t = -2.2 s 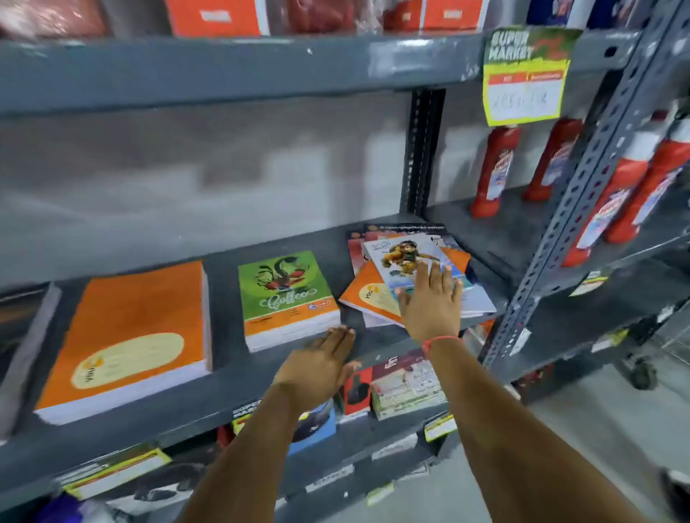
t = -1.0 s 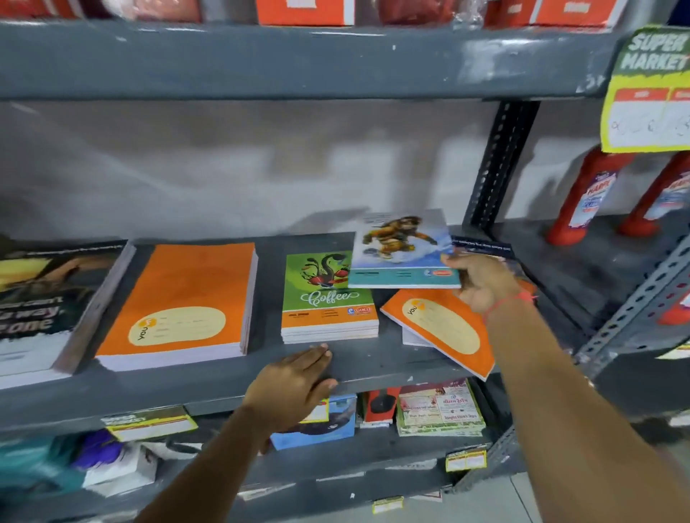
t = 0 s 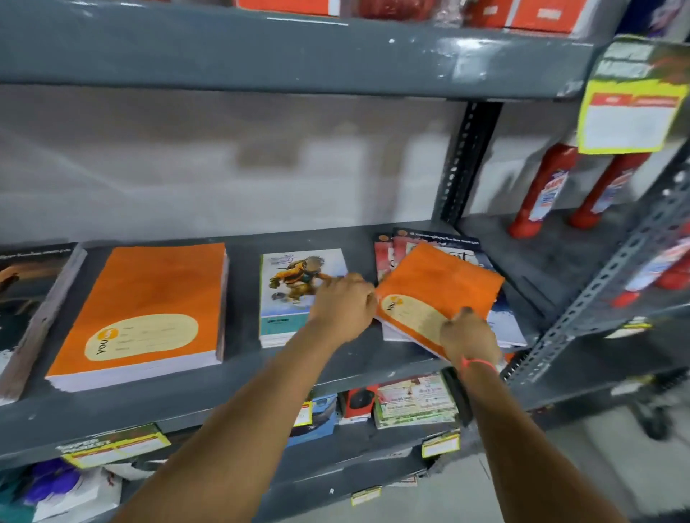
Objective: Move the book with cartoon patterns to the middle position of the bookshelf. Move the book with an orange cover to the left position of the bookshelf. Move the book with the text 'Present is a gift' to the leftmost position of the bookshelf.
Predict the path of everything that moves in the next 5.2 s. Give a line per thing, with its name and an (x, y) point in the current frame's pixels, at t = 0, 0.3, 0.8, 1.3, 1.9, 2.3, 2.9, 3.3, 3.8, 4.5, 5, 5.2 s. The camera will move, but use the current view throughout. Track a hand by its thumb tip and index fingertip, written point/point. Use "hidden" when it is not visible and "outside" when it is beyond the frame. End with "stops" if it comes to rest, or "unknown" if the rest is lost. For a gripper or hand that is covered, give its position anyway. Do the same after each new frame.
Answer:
orange notebook with cream label: (437, 297) (448, 299) (403, 257) (127, 271) (142, 301) (147, 306) stops
'Present is a gift' notebook: (469, 270) (469, 270) (469, 270) (469, 270) (469, 270) (469, 270) (452, 286) (448, 269) (236, 242) outside outside outside
left hand: (372, 293)/(366, 296) (382, 295)/(380, 292) (347, 253)/(360, 249) (76, 320)/(93, 303) (63, 338)/(65, 328) (334, 290)/(344, 308) (418, 316)/(412, 311) (412, 293)/(417, 288) (149, 303)/(140, 293) outside outside outside
right hand: (456, 335)/(458, 334) (473, 366)/(486, 361) (445, 293)/(452, 293) (214, 297)/(217, 295) (213, 320)/(221, 314) (403, 279)/(400, 280) (511, 331)/(518, 337) (507, 306)/(515, 304) (297, 278)/(303, 271) outside outside (73, 318)/(71, 324)

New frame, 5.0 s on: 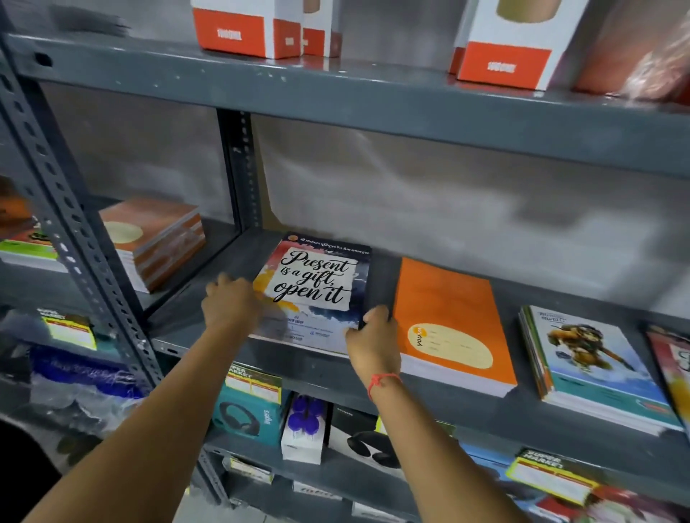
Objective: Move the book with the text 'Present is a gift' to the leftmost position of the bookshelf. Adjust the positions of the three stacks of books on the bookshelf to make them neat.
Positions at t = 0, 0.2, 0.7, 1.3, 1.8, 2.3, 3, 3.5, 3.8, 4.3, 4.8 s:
'Present is a gift' notebook: (313, 289) (294, 283) (294, 283) (294, 283) (294, 283) (294, 283) hidden hidden hidden hidden hidden
'Present is a gift' notebook: (674, 369) (674, 369) (674, 369) outside outside (433, 258) (318, 293) (315, 294) (314, 290) stops
left hand: (248, 302)/(238, 290) (354, 282)/(344, 265) outside outside outside (389, 301)/(400, 284) (244, 315)/(243, 313) (234, 324)/(235, 301) (235, 334)/(236, 305) (232, 332)/(235, 307) (232, 328)/(234, 304)
right hand: (354, 330)/(366, 319) (438, 317)/(435, 321) outside outside outside (521, 328)/(539, 327) (345, 340)/(348, 343) (328, 345)/(357, 315) (331, 355)/(354, 321) (333, 349)/(353, 321) (334, 350)/(353, 321)

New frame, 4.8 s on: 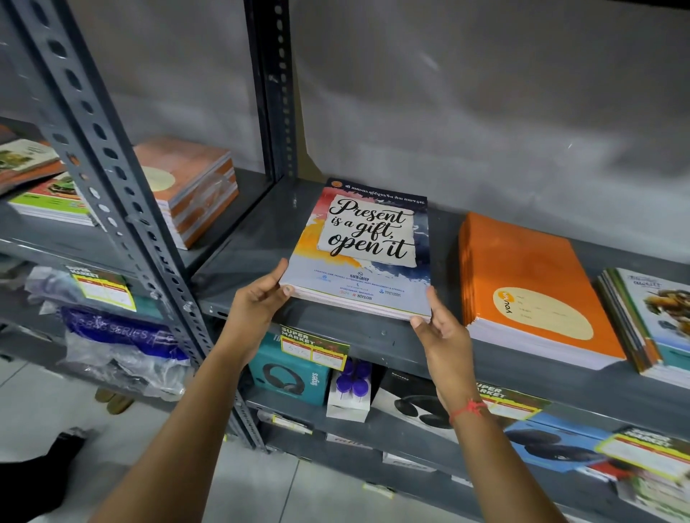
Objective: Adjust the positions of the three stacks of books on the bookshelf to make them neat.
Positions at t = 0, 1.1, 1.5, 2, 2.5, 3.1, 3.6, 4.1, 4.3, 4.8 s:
'Present is a gift' notebook: (364, 244) (367, 238) (366, 238) (366, 238) (363, 236) (346, 236) stops
left hand: (290, 291)/(288, 264) (293, 280)/(286, 259) (292, 279)/(285, 259) (292, 279)/(285, 264) (291, 279)/(281, 265) (493, 305)/(475, 284) (495, 322)/(485, 293) (490, 319)/(475, 297) (489, 322)/(472, 301) (647, 352)/(611, 294)
right hand: (410, 317)/(427, 284) (415, 306)/(431, 281) (416, 306)/(430, 284) (418, 305)/(431, 284) (420, 317)/(431, 282) (601, 341)/(616, 314) (603, 354)/(610, 322) (604, 351)/(608, 320) (603, 356)/(607, 325) outside

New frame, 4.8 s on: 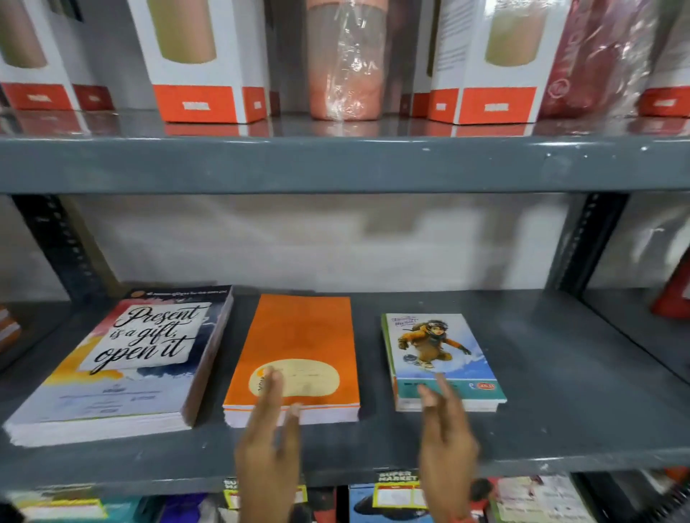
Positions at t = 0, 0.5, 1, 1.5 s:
left hand: (305, 409)/(283, 362) (410, 392)/(393, 362) (430, 386)/(398, 361) (411, 396)/(395, 370)
right hand: (420, 386)/(429, 371) (485, 389)/(497, 366) (492, 399)/(494, 369) (495, 398)/(494, 370)

